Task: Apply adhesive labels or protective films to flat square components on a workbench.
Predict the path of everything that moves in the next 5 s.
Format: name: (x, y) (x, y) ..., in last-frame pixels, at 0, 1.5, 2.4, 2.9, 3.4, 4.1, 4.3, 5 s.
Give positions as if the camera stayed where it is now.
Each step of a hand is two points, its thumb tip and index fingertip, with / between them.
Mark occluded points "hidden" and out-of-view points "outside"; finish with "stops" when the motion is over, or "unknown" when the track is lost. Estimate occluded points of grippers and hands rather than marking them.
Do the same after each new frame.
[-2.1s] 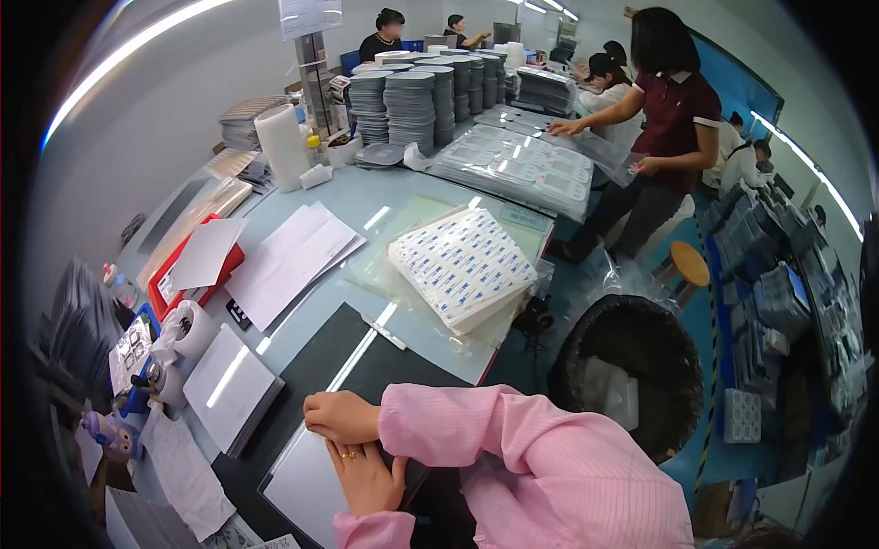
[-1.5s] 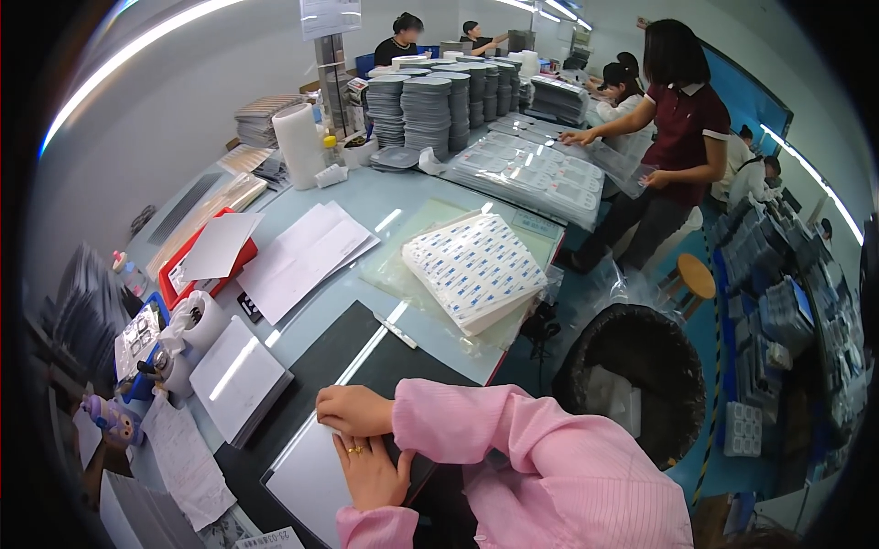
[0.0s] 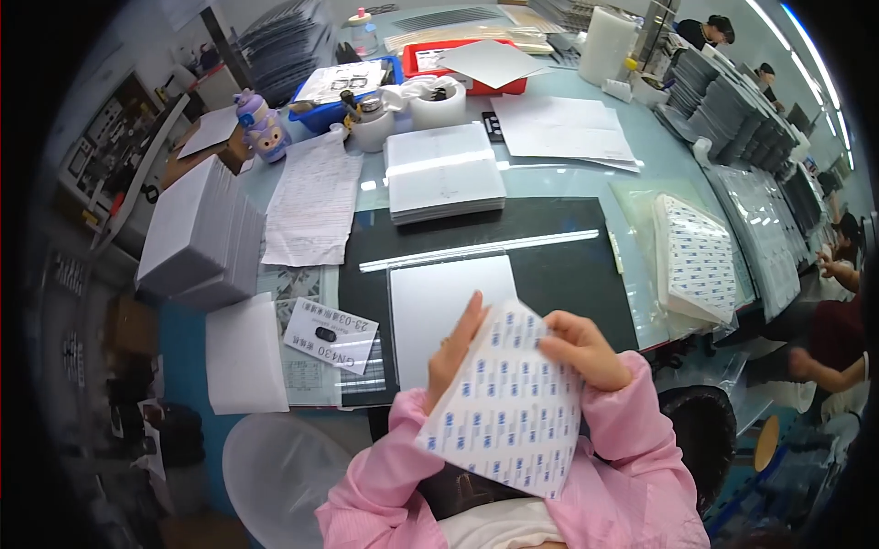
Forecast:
3M-printed adhesive sheet: (511, 401) (611, 186) (614, 196) (564, 239) (508, 277) (470, 292) (468, 300) (471, 316)
translucent white release liner: hidden (269, 403) (237, 353) (246, 354) stops
left hand: (511, 365)/(490, 316) (247, 423)/(235, 405) (269, 370)/(260, 380) (302, 361)/(275, 334) (419, 368)/(344, 301) (415, 401)/(399, 372) (417, 408)/(409, 382) (413, 411)/(409, 399)
right hand: (538, 345)/(534, 340) (667, 217)/(677, 194) (707, 226)/(701, 214) (660, 260)/(665, 237) (605, 293)/(614, 284) (518, 287)/(524, 252) (514, 297)/(520, 264) (514, 307)/(517, 271)

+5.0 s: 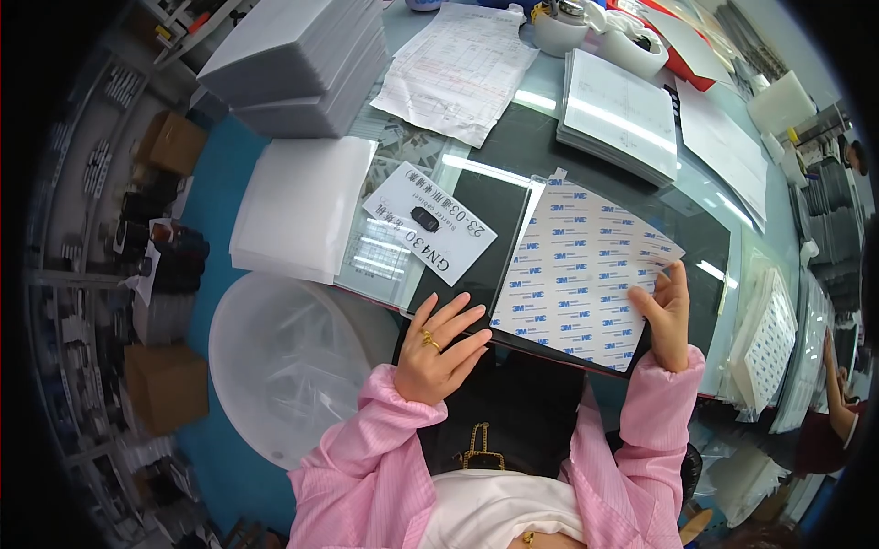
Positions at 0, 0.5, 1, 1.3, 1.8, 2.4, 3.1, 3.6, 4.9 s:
white GN430 scraper card: (429, 222) (429, 222) (429, 222) (429, 222) (429, 222) (429, 222) (429, 222) (429, 222) (497, 350)
left hand: (480, 347)/(486, 334) (479, 347)/(487, 334) (474, 344)/(491, 328) (471, 344)/(490, 329) (469, 345)/(489, 329) (466, 343)/(485, 329) (546, 381)/(565, 360) (561, 385)/(580, 361) (491, 377)/(509, 365)
right hand: (631, 291)/(649, 258) (631, 291)/(649, 257) (630, 292)/(649, 258) (628, 294)/(647, 258) (624, 294)/(646, 260) (619, 294)/(643, 264) (614, 293)/(641, 262) (612, 293)/(640, 261) (633, 284)/(648, 268)

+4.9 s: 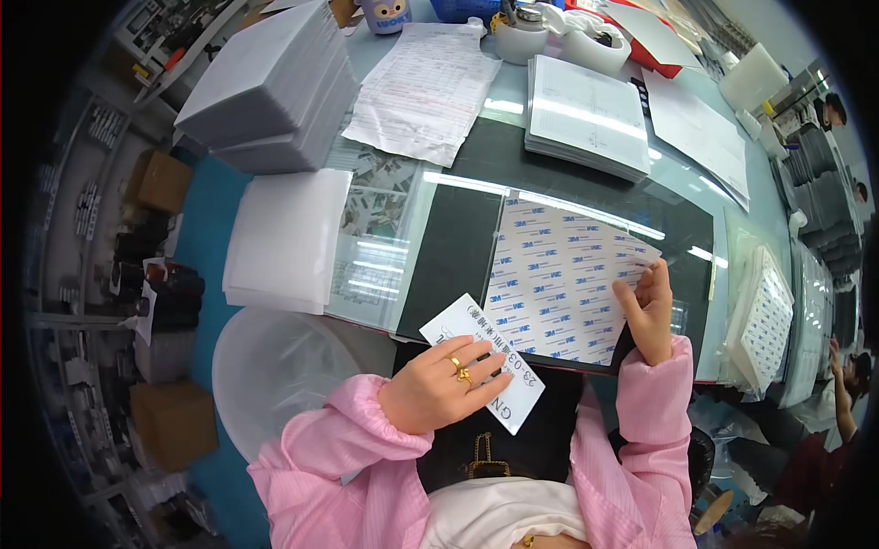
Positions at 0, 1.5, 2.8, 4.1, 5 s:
white GN430 scraper card: (483, 362) (584, 346) (557, 325) (392, 242) (392, 242)
left hand: (483, 388)/(498, 375) (567, 356)/(581, 348) (561, 333)/(561, 335) (547, 369)/(571, 343) (526, 137)/(501, 108)
right hand: (617, 282)/(631, 264) (665, 233)/(681, 215) (676, 239)/(685, 220) (624, 232)/(628, 244) (630, 163)/(643, 144)

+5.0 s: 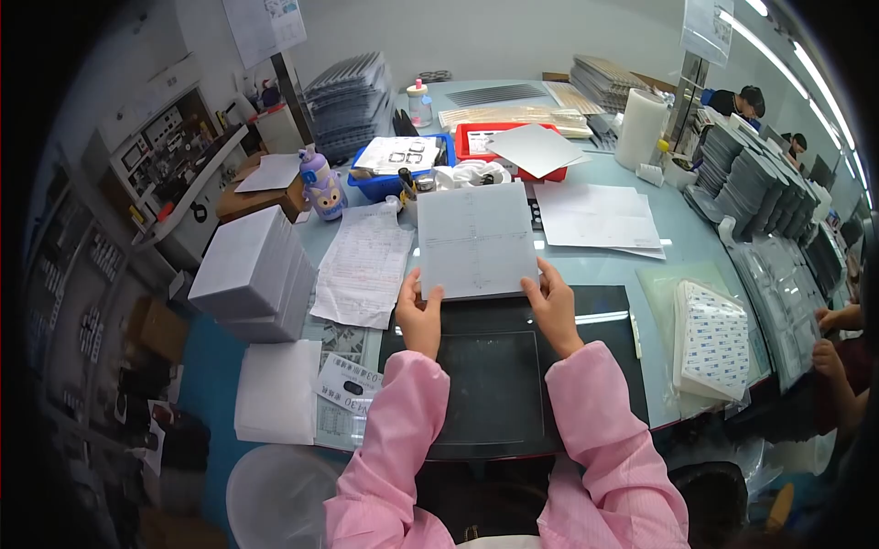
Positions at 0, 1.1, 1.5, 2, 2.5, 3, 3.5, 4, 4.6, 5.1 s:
square white panel with printed grid: (233, 253) (233, 253) (233, 253) (233, 253) (233, 253) (237, 239) (253, 246) (467, 347) (502, 381) (503, 390)
left hand: (439, 291)/(417, 273) (260, 273)/(257, 264) (232, 277)/(225, 281) (229, 275)/(220, 278) (223, 272)/(216, 275) (224, 273)/(225, 267) (248, 300)/(243, 275) (472, 404)/(496, 385) (445, 426)/(443, 404) (443, 431)/(445, 418)
right hand: (523, 281)/(533, 260) (536, 305)/(534, 295) (513, 327)/(513, 315) (507, 329)/(508, 318) (506, 331)/(507, 320) (503, 330)/(505, 320) (519, 325)/(518, 314) (557, 290)/(516, 302) (540, 302)/(528, 321) (546, 298)/(531, 327)

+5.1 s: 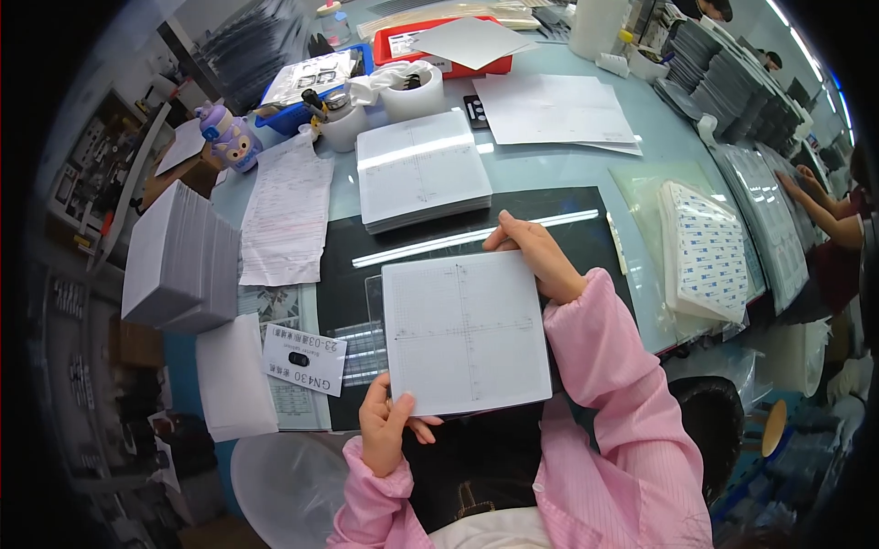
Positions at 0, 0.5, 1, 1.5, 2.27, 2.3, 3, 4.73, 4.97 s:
square white panel with printed grid: (466, 332) (466, 332) (468, 330) (469, 330) (480, 316) (480, 317) (482, 317) (485, 338) (444, 359)
left hand: (405, 392)/(406, 374) (410, 395)/(410, 375) (411, 395)/(411, 374) (414, 393)/(413, 367) (400, 388)/(417, 393) (400, 388)/(417, 393) (401, 392)/(415, 397) (513, 377)/(508, 383) (511, 364)/(503, 367)
right hand: (502, 211)/(489, 248) (507, 208)/(491, 246) (508, 206)/(495, 244) (503, 209)/(495, 248) (494, 227)/(514, 249) (494, 227)/(514, 248) (493, 226)/(510, 247) (515, 255)/(491, 288) (463, 233)/(471, 244)

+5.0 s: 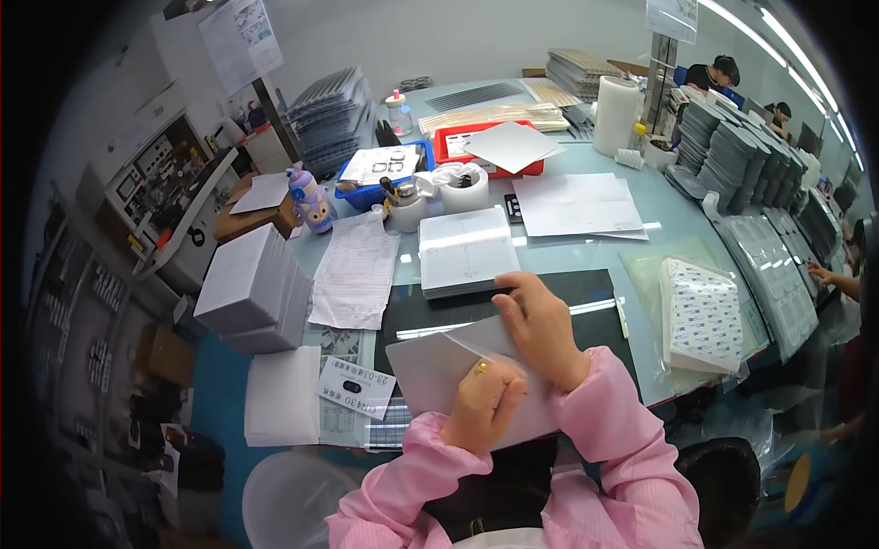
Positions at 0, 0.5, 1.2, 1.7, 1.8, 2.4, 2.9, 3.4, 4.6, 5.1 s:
square white panel with printed grid: (474, 377) (487, 411) (510, 328) (612, 340) (607, 348) (613, 347) (600, 360) (577, 351) (488, 383) (481, 381)
clear protective film: (474, 350) (433, 349) hidden hidden hidden hidden hidden hidden hidden hidden
left hand: (520, 381)/(515, 386) (489, 359)/(489, 348) (255, 547)/(248, 540) (400, 461)/(403, 448) (469, 446)/(474, 432) (546, 444)/(557, 422) (603, 433)/(599, 387) (559, 410)/(578, 396) (433, 451)/(422, 424) (487, 462)/(489, 428)
right hand: (493, 292)/(499, 302) (477, 306)/(503, 327) (552, 256)/(563, 285) (569, 257)/(568, 302) (577, 258)/(576, 302) (585, 259)/(580, 302) (618, 259)/(596, 297) (545, 269)/(529, 307) (511, 319)/(519, 320) (507, 323)/(522, 321)

